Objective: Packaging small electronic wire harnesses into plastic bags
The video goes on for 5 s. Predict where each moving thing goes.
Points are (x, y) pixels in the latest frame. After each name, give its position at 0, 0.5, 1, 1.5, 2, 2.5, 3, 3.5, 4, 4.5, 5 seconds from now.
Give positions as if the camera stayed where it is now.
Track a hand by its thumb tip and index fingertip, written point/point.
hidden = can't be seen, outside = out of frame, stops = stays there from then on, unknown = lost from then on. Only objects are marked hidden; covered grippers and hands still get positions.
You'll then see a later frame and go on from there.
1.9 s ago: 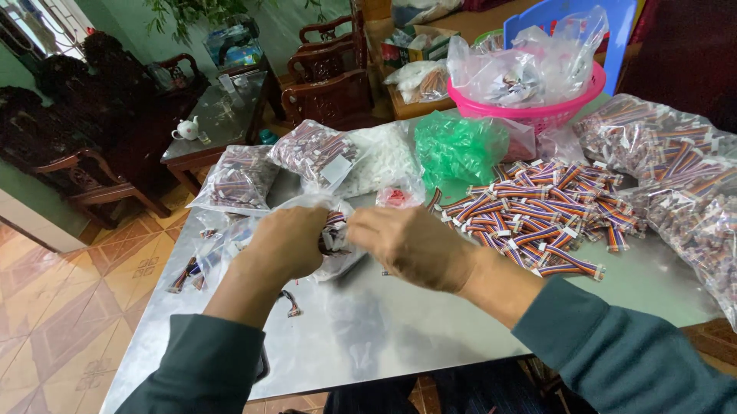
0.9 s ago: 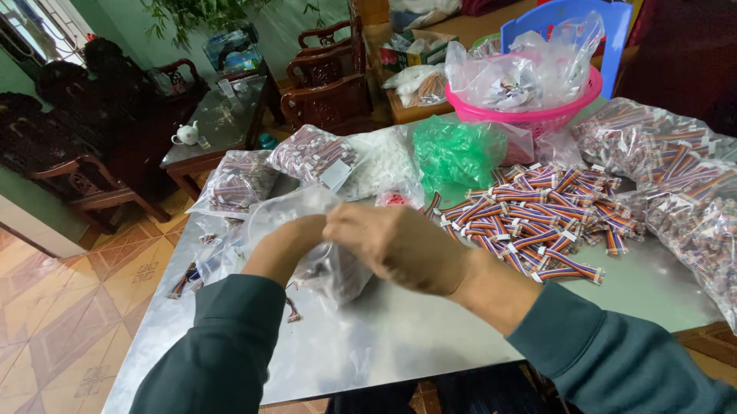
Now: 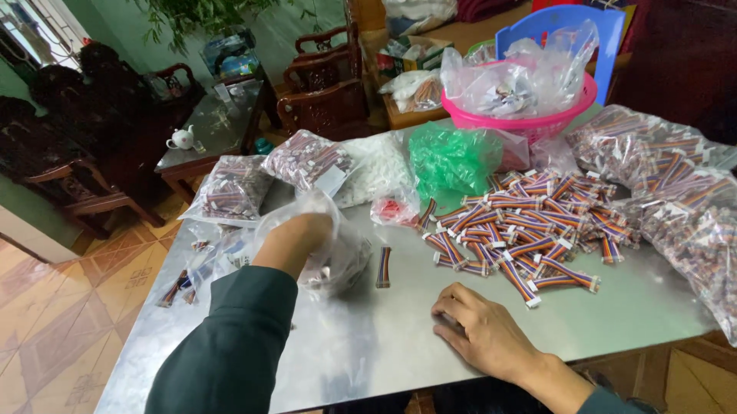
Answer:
open clear zip bag of wire harnesses: (320, 247) (320, 243) (318, 230) (314, 233) (306, 234) stops
bundle of wire harnesses: hidden hidden hidden hidden hidden hidden (414, 260) (392, 254) stops
single striped wire harness: (383, 267) (383, 267) (383, 267) (383, 267) (383, 267) (393, 261) (413, 263) hidden hidden hidden hidden
left hand: (305, 258)/(318, 219) (312, 304)/(315, 271) (284, 212)/(292, 211) (302, 228)/(305, 242) (284, 233)/(312, 221) (386, 276)/(385, 260) (409, 272)/(414, 269) (405, 260)/(413, 268) (413, 260)/(419, 271) (408, 261)/(413, 266) (423, 249)/(410, 260)
right hand: (435, 329)/(436, 314) (434, 331)/(438, 319) (434, 330)/(441, 320) (432, 329)/(438, 318) (449, 282)/(454, 256) (453, 267)/(449, 260) (434, 262)/(444, 248) (483, 237)/(454, 217) (464, 213)/(445, 212) (445, 175)/(442, 179) (416, 267)/(408, 270)

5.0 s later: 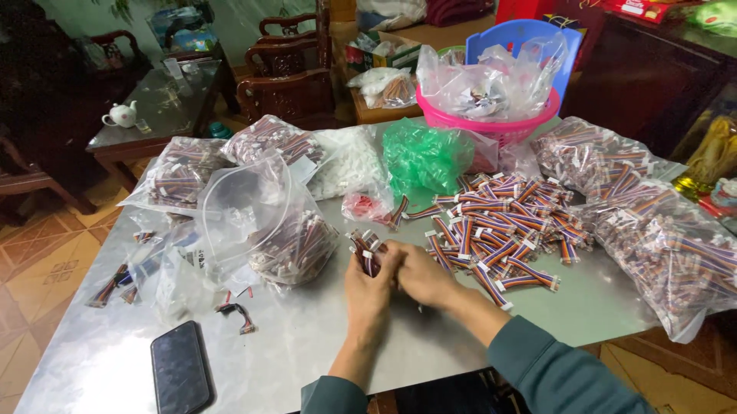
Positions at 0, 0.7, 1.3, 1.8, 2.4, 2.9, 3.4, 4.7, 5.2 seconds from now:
bundle of wire harnesses: (367, 252) (363, 263) (384, 254) (372, 254) (359, 252) (380, 254) (368, 251) stops
left hand: (397, 246)/(382, 256) (365, 248)/(377, 258) (395, 256)/(388, 254) (392, 247)/(392, 267) (378, 246)/(380, 263) (399, 251)/(385, 266) (392, 247)/(389, 264) (380, 247)/(378, 268) (384, 248)/(383, 265)
right hand: (388, 263)/(379, 267) (423, 226)/(436, 209) (434, 255)/(453, 221) (436, 228)/(434, 225) (414, 263)/(408, 246) (475, 236)/(482, 213) (469, 223)/(466, 214) (511, 317)/(512, 265) (514, 256)/(497, 245)

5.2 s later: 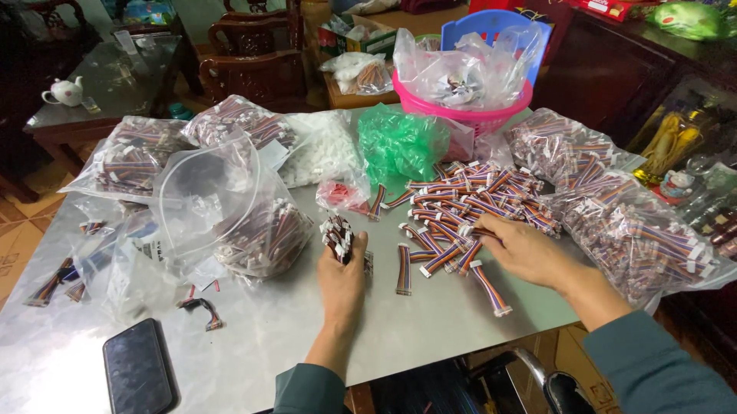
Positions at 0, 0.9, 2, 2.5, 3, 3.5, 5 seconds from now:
bundle of wire harnesses: (339, 239) (341, 239) (342, 238) (341, 237) (338, 241) (370, 238) (361, 247)
left hand: (360, 236)/(359, 253) (363, 235)/(359, 255) (365, 234)/(361, 252) (366, 234)/(363, 252) (363, 236)/(368, 243) (407, 240)/(380, 237) (392, 247)/(381, 246)
right hand: (488, 242)/(472, 232) (504, 258)/(501, 253) (436, 228)/(433, 218) (421, 261)/(433, 234) (425, 250)/(423, 240) (382, 243)/(378, 230) (447, 208)/(439, 200)

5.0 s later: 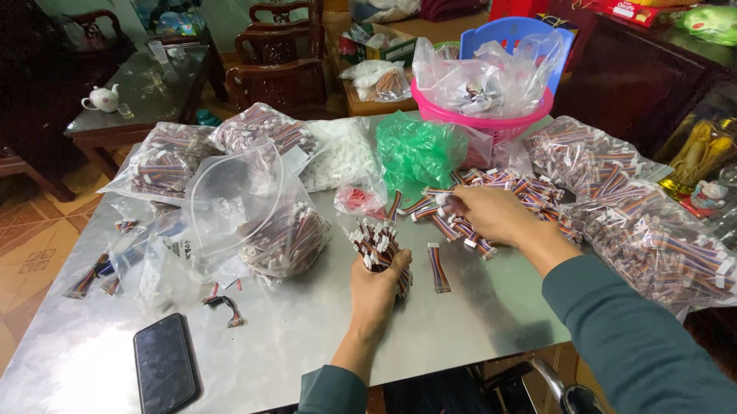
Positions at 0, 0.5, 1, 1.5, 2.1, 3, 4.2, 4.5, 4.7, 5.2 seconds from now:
open clear zip bag of wire harnesses: (260, 219) (260, 219) (260, 219) (260, 219) (260, 219) (260, 219) (260, 219) (260, 219) (260, 219) (284, 238)
bundle of wire harnesses: (379, 251) (370, 245) (358, 249) (358, 250) (380, 253) (378, 255) (224, 189) (248, 197) (259, 188) (284, 201)
left hand: (409, 252)/(399, 250) (400, 237)/(393, 242) (389, 226)/(380, 227) (379, 234)/(371, 236) (398, 278)/(383, 242) (398, 267)/(382, 251) (233, 225)/(243, 202) (239, 235)/(251, 210) (245, 211)/(249, 207) (292, 228)/(279, 210)
right hand: (465, 214)/(457, 206) (414, 215)/(408, 206) (389, 267)/(372, 248) (434, 262)/(428, 238) (375, 276)/(379, 189) (373, 261)/(361, 224) (385, 324)/(382, 289) (388, 325)/(383, 289) (374, 304)/(375, 283) (302, 254)/(297, 241)

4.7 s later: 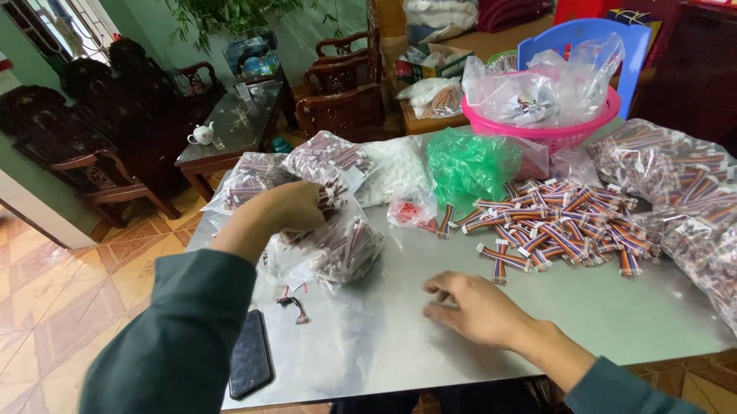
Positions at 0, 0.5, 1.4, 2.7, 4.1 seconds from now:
open clear zip bag of wire harnesses: (330, 236) (344, 248) (346, 238) (353, 227) (384, 238)
bundle of wire harnesses: (322, 205) (344, 215) hidden hidden hidden
left hand: (311, 224)/(314, 221) (350, 240)/(339, 224) (341, 230)/(336, 230) (351, 190)/(356, 191) (367, 154)/(370, 166)
right hand: (425, 312)/(426, 292) (357, 261)/(353, 250) (418, 238)/(414, 236) (457, 314)/(460, 313) (502, 273)/(516, 250)

